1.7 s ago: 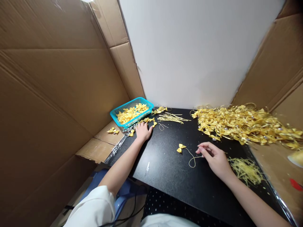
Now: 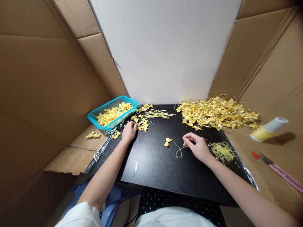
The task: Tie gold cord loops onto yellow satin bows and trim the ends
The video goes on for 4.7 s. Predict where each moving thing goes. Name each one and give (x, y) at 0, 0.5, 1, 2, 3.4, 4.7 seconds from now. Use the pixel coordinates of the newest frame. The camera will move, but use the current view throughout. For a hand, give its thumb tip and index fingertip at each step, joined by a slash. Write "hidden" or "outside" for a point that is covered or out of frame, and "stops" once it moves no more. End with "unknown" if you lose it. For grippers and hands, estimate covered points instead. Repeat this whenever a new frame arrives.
yellow satin bow: (168, 142) (168, 142) (168, 142) (168, 142) (174, 144) (178, 136)
needle with yellow thread: (180, 150) (179, 148) (179, 148) (169, 128) (188, 102) (180, 145)
small silver bell: hidden hidden (178, 136) (175, 144) (177, 145) hidden
left hand: (136, 124)/(135, 126) (177, 132)/(175, 134) (178, 138)/(178, 134) (165, 119)/(165, 123) (174, 148)/(172, 147) (179, 137)/(175, 137)
right hand: (184, 138)/(183, 141) (182, 139)/(181, 141) (180, 142)/(178, 144) (176, 146)/(175, 144) (188, 86)/(185, 87) (180, 138)/(184, 145)

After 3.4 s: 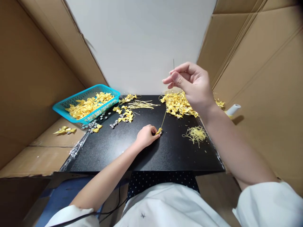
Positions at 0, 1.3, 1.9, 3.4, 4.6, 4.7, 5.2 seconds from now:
yellow satin bow: (159, 132) (162, 124) (163, 124) (161, 126) (160, 124) (158, 124) (161, 126)
needle with yellow thread: (170, 88) (163, 128) (163, 129) (163, 127) hidden hidden (171, 117)
left hand: (159, 135)/(157, 135) (163, 125)/(160, 126) (162, 126)/(159, 127) (160, 128)/(161, 129) (161, 125)/(160, 125) (161, 124)/(161, 126) (162, 128)/(161, 126)
right hand: (170, 72)/(167, 74) (164, 126)/(167, 132) (164, 126)/(168, 132) (161, 123)/(162, 125) (160, 127)/(161, 125) (161, 126)/(161, 126) (180, 101)/(181, 106)

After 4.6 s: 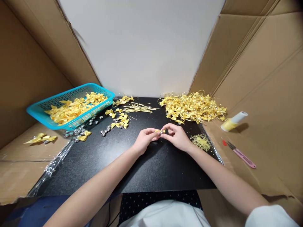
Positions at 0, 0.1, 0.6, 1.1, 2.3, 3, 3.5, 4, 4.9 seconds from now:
yellow satin bow: (160, 132) (158, 132) (161, 134) (165, 148) (166, 158) stops
needle with yellow thread: hidden hidden (177, 128) (178, 121) (161, 131) stops
gold cord piece: hidden hidden hidden hidden hidden (161, 114) (163, 126) (160, 135) (164, 137)
left hand: (162, 133)/(161, 133) (162, 133)/(161, 134) (163, 137)/(162, 134) (163, 150)/(165, 151) (165, 144)/(164, 143) (159, 125)/(154, 126) (158, 125)/(161, 126) (158, 129)/(158, 128) (164, 134)/(164, 131)
right hand: (160, 135)/(162, 133) (161, 135)/(162, 134) (185, 107)/(185, 112) (188, 81)/(188, 83) (153, 112)/(153, 112) (171, 109)/(171, 112) (169, 128)/(164, 128) (164, 133)/(166, 131) (166, 131)/(166, 131)

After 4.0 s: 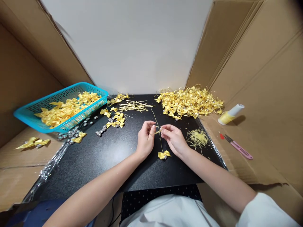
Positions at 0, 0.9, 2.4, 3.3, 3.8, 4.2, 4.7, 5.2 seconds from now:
yellow satin bow: (164, 154) (164, 154) (164, 154) (164, 154) (166, 154) (166, 156) (164, 147) (164, 142)
gold cord piece: (157, 132) (161, 134) (161, 134) (163, 134) (166, 145) (169, 155) (170, 149) (171, 142)
left hand: (155, 126)/(155, 125) (160, 131)/(160, 128) (158, 131)/(160, 127) (160, 132)/(160, 134) (166, 157)/(158, 161) (164, 158)/(162, 160) (166, 152)/(162, 153) (166, 143)/(163, 145)
right hand: (160, 130)/(162, 128) (162, 128)/(163, 128) (165, 129)/(163, 132) (164, 132)/(165, 135) (170, 152)/(169, 155) (171, 154)/(170, 157) (167, 148)/(167, 150) (168, 144)/(169, 145)

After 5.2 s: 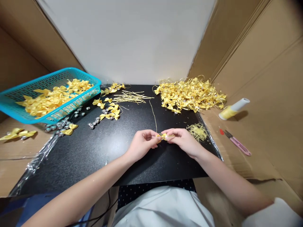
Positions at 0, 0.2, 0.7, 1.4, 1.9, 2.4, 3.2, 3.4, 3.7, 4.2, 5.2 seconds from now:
yellow satin bow: (161, 136) (161, 137) (160, 137) (159, 136) (156, 137) (155, 132) (148, 121) (148, 119) (149, 118) (152, 124) (166, 152)
needle with yellow thread: (154, 116) (154, 116) (154, 116) (154, 116) (153, 117) (157, 143) (191, 128) (189, 133) (178, 154) (191, 164) (164, 129)
small silver bell: hidden hidden hidden hidden hidden hidden hidden (148, 124) (149, 124) (152, 129) (164, 159)
gold cord piece: (169, 137) (167, 138) (164, 139) (160, 139) (155, 136) (151, 134) hidden hidden hidden (144, 126) (152, 147)
left hand: (164, 138)/(160, 140) (163, 139)/(160, 140) (164, 141)/(160, 140) (164, 139)/(160, 140) (162, 140)/(157, 144) (157, 134)/(155, 135) (150, 122)/(148, 122) (150, 120)/(147, 120) (150, 121)/(147, 120) (153, 126)/(150, 125) (166, 155)/(161, 152)
right hand: (165, 139)/(167, 140) (163, 139)/(164, 140) (162, 139)/(163, 140) (164, 137)/(164, 139) (159, 137)/(157, 140) (168, 145)/(169, 150) (258, 131)/(251, 134) (259, 140)/(254, 146) (212, 158)/(211, 162) (234, 140)/(233, 146) (157, 117)/(160, 120)

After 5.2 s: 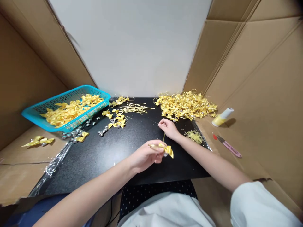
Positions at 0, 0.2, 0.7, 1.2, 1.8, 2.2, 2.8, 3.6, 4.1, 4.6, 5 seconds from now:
yellow satin bow: (166, 149) (164, 135) (158, 128) (157, 129) (157, 129) stops
needle with yellow thread: (164, 134) (161, 125) (162, 134) (161, 134) (161, 135) (162, 135) (162, 135) (164, 134) hidden hidden hidden
small silver bell: (165, 154) (162, 139) (157, 131) (157, 132) (158, 133) (158, 133) (158, 135) stops
gold cord piece: (155, 146) (154, 134) (151, 127) (150, 130) (150, 132) (150, 132) stops
left hand: (166, 152)/(163, 151) (163, 137)/(159, 138) (158, 128)/(155, 131) (157, 131)/(153, 133) (158, 131)/(156, 133) (158, 132)/(156, 134) (158, 133)/(156, 135) (157, 135)/(154, 137) (158, 135)/(154, 136) stops
right hand: (158, 125)/(161, 127) (159, 122)/(161, 124) (165, 132)/(166, 137) (165, 133)/(165, 137) (166, 134)/(165, 138) (166, 134)/(166, 138) (165, 134)/(165, 138) (165, 133)/(164, 137) (161, 133)/(163, 137) stops

